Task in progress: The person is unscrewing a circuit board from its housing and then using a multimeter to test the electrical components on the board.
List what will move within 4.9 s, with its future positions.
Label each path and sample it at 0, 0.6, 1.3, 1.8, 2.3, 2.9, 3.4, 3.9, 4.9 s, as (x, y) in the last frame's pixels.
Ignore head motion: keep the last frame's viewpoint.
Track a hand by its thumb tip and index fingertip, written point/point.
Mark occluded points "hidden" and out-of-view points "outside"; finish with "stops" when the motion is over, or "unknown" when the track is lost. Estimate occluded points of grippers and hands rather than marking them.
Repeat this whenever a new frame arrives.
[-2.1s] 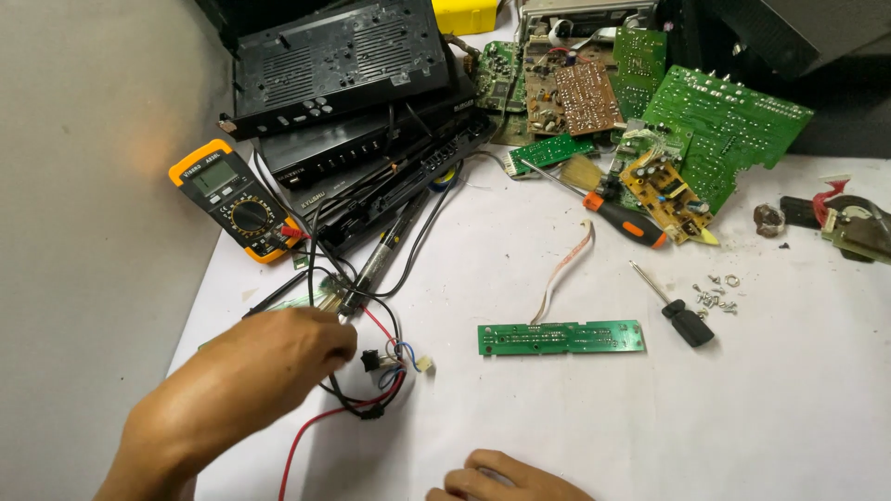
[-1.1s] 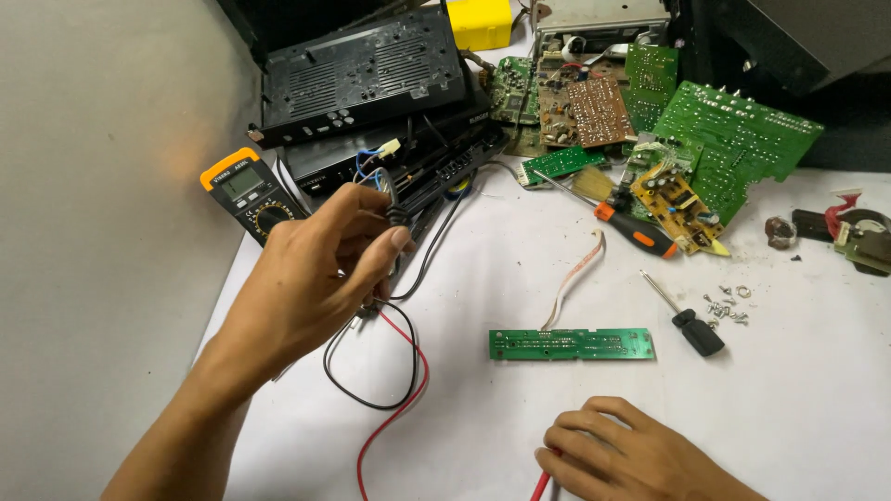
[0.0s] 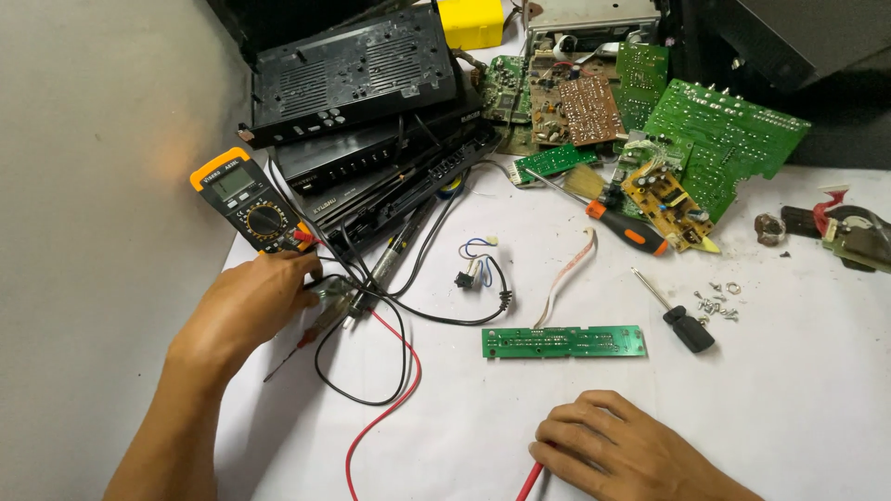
long narrow green circuit board with ribbon cable: (564, 341) (564, 341) (564, 341) (564, 341) (560, 333) (564, 339) (568, 338) (575, 340) (595, 341)
red multimeter probe: (530, 480) (578, 393) (609, 429) (671, 396) (655, 367) (663, 339) (683, 334) (681, 334) (692, 324)
black multimeter probe: (315, 281) (315, 274) (457, 299) (479, 331) (457, 309) stops
left hand: (308, 301)/(303, 296) (309, 274)/(310, 269) (455, 299)/(450, 290) (501, 347)/(497, 332) (477, 325)/(467, 313) (470, 322)/(459, 309) (465, 316)/(450, 294) (465, 316)/(451, 286) (466, 318)/(454, 287)
right hand: (553, 490)/(532, 451) (596, 390)/(590, 374) (628, 430)/(611, 409) (662, 406)/(660, 389) (653, 385)/(645, 357) (644, 386)/(635, 343) (668, 372)/(653, 347) (667, 370)/(651, 345) (690, 359)/(660, 337)

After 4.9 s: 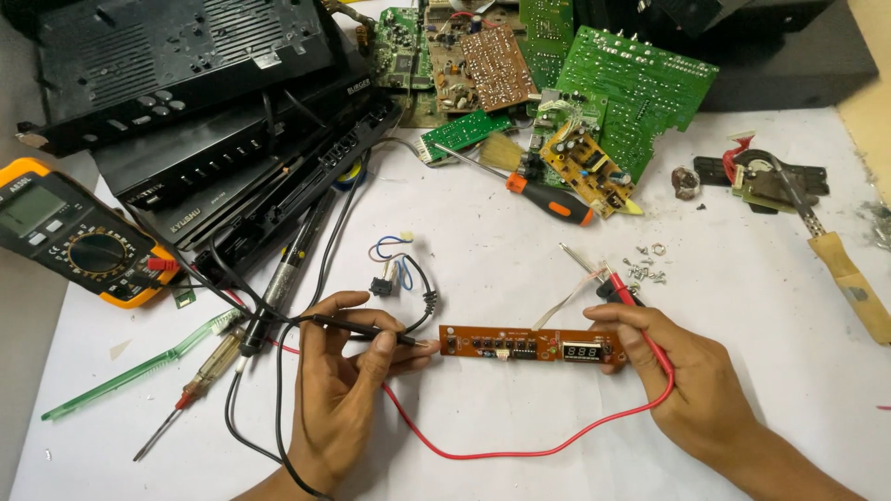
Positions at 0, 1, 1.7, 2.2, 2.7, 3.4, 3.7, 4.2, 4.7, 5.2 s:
long narrow green circuit board with ribbon cable: (529, 345) (506, 352) (502, 353) (514, 351) stops
red multimeter probe: (625, 298) (619, 323) (615, 319) (615, 317) (611, 315) (611, 315) (611, 315) (652, 340) (602, 344) (587, 360)
black multimeter probe: (365, 330) (365, 341) (387, 347) (405, 358) (420, 363) (430, 353) stops
left hand: (383, 335)/(364, 299) (380, 351)/(363, 315) (408, 356)/(418, 342) (429, 366)/(435, 350) (442, 375)/(442, 356) (454, 362)/(452, 343) stops
right hand: (626, 334)/(594, 313) (595, 364)/(596, 370) (579, 373)/(582, 363) (578, 372)/(576, 351) (578, 374)/(572, 349) (575, 373)/(568, 344) (577, 373)/(571, 348) (649, 362)/(629, 303) (612, 355)/(610, 335) (597, 369)/(588, 347)

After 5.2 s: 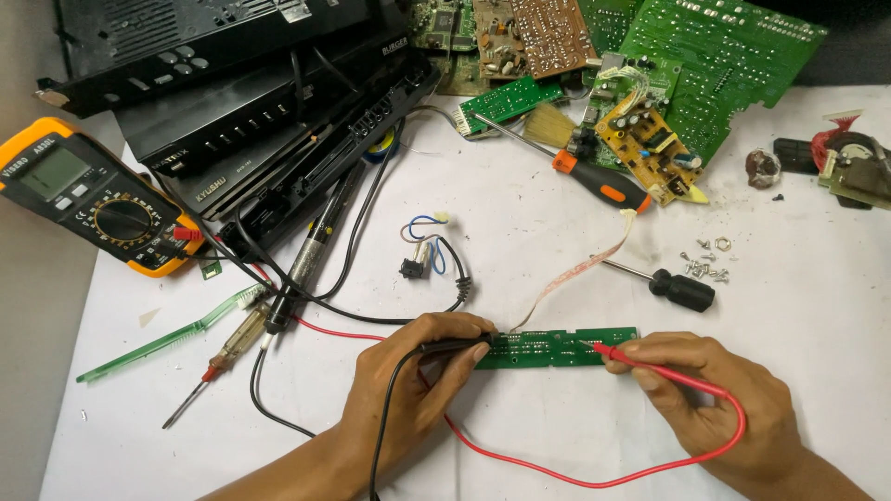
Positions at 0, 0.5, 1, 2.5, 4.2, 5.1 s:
right hand: (644, 373)/(635, 348) (631, 377)/(622, 352) (627, 379)/(621, 356) (636, 375)/(624, 357) (705, 479)/(697, 460) unknown

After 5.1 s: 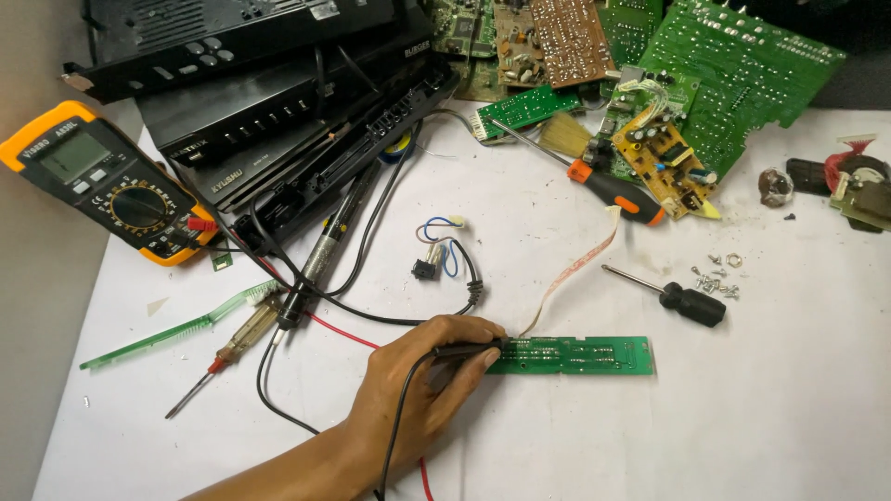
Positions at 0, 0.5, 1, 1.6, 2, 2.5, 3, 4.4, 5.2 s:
red multimeter probe: hidden (601, 359) (616, 362) (613, 362) (613, 364) (610, 368) (602, 376) stops

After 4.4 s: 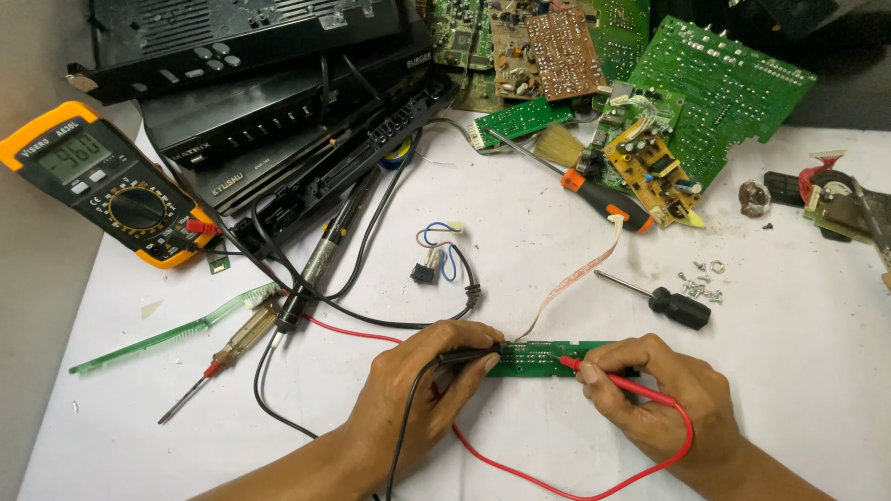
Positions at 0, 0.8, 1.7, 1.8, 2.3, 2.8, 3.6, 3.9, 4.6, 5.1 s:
black multimeter probe: (469, 355) (470, 353) (462, 337) (463, 338) (466, 343) stops

